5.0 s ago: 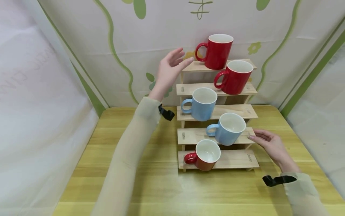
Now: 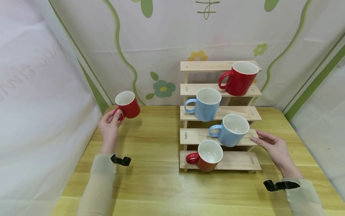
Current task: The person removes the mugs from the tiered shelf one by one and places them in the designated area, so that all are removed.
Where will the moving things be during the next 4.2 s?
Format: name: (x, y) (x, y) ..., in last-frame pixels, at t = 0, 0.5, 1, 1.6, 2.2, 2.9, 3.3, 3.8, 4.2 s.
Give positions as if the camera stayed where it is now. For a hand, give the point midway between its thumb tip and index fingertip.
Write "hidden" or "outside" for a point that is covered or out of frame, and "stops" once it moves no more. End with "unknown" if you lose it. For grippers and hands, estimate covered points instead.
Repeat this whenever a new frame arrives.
red mug: (128, 104) (126, 109) (123, 112) (119, 113) stops
left hand: (117, 110) (117, 114) (116, 117) (111, 117) (108, 116) (129, 92) (165, 86) (208, 78) (226, 67)

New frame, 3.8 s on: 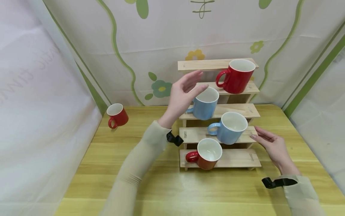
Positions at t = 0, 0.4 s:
left hand: (204, 77) (223, 65)

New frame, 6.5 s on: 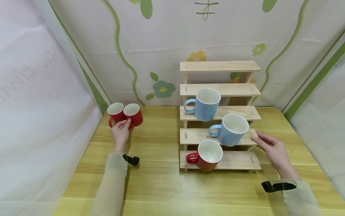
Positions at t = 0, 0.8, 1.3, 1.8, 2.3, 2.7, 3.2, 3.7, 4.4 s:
light blue mug: (206, 104) (206, 104) (206, 104) (206, 104) (206, 104) (206, 104) (206, 104) (206, 104) (195, 102)
left hand: (128, 120) (126, 114) (139, 100) (173, 99) (192, 103) (194, 101) (193, 101) (193, 103) (181, 106)

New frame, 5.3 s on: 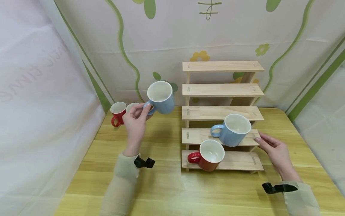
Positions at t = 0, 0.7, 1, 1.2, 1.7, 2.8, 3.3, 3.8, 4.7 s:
light blue mug: (161, 98) (151, 92) (151, 92) (152, 95) (154, 103) (153, 114) stops
left hand: (148, 104) (139, 97) (141, 98) (143, 100) (146, 109) (147, 119) (146, 118) (146, 119) (147, 104)

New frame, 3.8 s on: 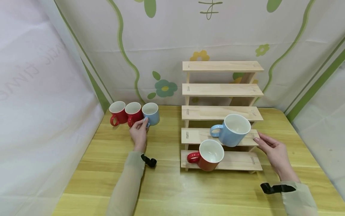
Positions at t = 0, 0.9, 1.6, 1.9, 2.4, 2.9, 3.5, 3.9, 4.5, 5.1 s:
left hand: (145, 119) (147, 104) (186, 109) (203, 118) (217, 125) (219, 130) (221, 129) (220, 129) (221, 130) (220, 127)

